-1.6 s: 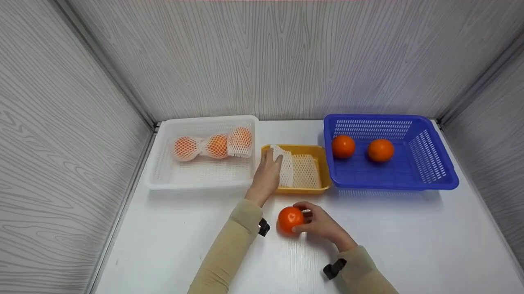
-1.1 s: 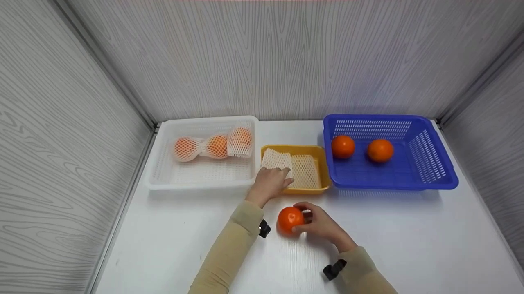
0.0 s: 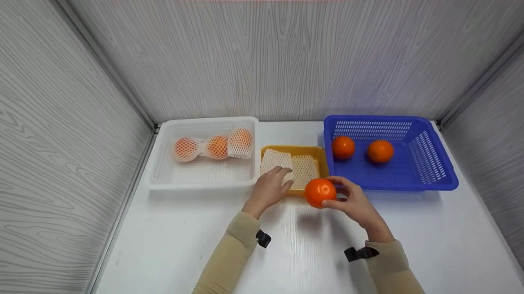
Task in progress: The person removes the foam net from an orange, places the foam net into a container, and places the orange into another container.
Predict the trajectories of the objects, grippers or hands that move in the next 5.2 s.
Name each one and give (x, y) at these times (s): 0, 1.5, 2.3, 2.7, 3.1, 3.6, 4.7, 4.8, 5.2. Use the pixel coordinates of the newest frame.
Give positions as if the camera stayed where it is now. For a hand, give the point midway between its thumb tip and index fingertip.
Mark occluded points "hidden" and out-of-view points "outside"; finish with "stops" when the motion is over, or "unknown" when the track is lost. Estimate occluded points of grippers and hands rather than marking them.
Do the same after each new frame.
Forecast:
orange: (320, 193) (359, 151) (365, 142) (365, 153) (360, 162) (353, 167) (346, 167) stops
left hand: (289, 172) (330, 186) (330, 186) (328, 186) (328, 186) (328, 186) (310, 179) (304, 178) (282, 172)
right hand: (320, 186) (359, 141) (360, 127) (359, 140) (351, 150) (348, 154) (341, 139) (338, 140) (321, 149)

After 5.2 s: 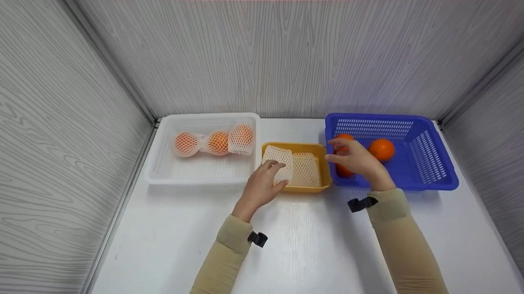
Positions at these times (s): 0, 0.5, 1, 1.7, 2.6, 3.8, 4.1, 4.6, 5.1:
orange: (242, 135) (242, 135) (242, 135) (242, 135) (243, 135) (242, 141) (241, 144) (241, 150) (241, 153)
white foam net: (241, 140) (241, 140) (241, 140) (241, 140) (242, 140) (244, 145) (243, 148) (242, 153) (243, 157)
orange in white foam net: (218, 143) (218, 143) (218, 143) (218, 143) hidden (212, 148) (211, 150) stops
left hand: (283, 169) (256, 161) (233, 157) (222, 141) (234, 133) (239, 133) (238, 139) (237, 145) (239, 146)
right hand: (323, 147) (302, 160) (284, 166) (262, 172) (254, 169) stops

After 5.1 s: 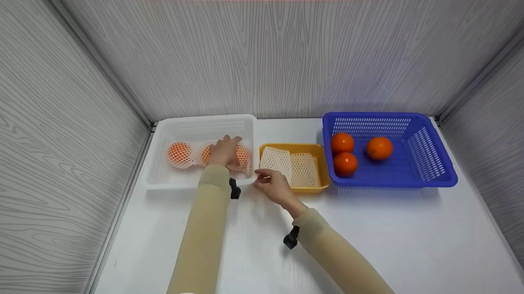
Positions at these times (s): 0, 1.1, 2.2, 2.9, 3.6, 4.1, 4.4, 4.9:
orange: (238, 155) (234, 156) (243, 151) (269, 174) (284, 196) (292, 211) (292, 218) (291, 221)
white foam net: (241, 158) (237, 159) (246, 151) (272, 173) (286, 196) (292, 212) (292, 216) (291, 217)
left hand: (236, 148) (236, 150) (243, 146) (266, 170) (278, 190) (287, 206) (287, 211) (289, 208)
right hand: (251, 174) (252, 174) (281, 170) (294, 180) (296, 191) (297, 199) stops

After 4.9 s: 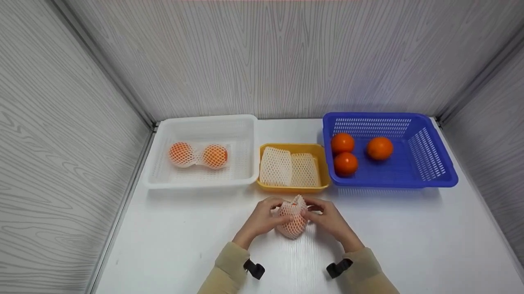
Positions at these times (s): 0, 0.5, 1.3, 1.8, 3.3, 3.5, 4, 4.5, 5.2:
white foam net: (292, 217) (291, 220) (293, 220) (293, 216) (294, 210) (295, 213) (295, 209) (295, 205) (288, 195)
left hand: (290, 207) (287, 208) (289, 209) (290, 203) (285, 204) (284, 202) (287, 203) (288, 202) (281, 191)

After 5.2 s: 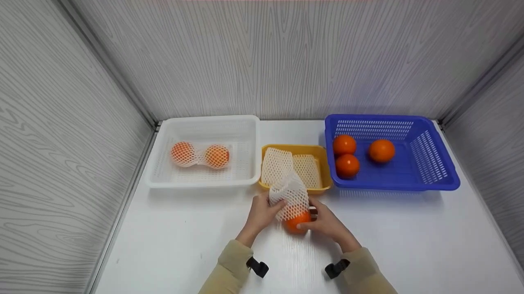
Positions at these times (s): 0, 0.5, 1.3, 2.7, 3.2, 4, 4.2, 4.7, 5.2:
orange: (297, 220) (300, 220) (301, 221) (304, 217) (319, 203) (351, 172) (355, 166) (364, 154) (383, 138)
white foam net: (289, 196) (284, 180) (298, 164) (300, 167) stops
left hand: (283, 192) (277, 176) (286, 155) (291, 171) (293, 168) (314, 176) (319, 179) (330, 185) (331, 186)
right hand: (294, 205) (296, 212) (298, 214) (302, 209) (316, 195) (349, 164) (352, 157) (361, 142) (378, 125)

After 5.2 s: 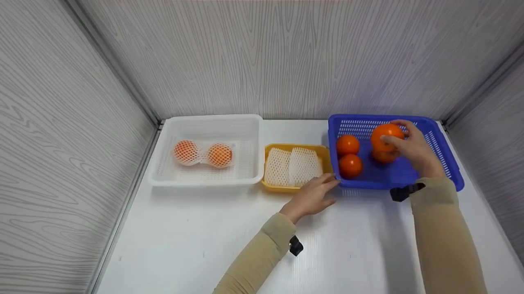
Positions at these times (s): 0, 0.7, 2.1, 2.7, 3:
orange: (387, 138) (404, 148) hidden (388, 169) (388, 169)
left hand: (334, 186) (334, 186) (334, 187) (322, 182) (306, 175)
right hand: (382, 125) (396, 135) unknown

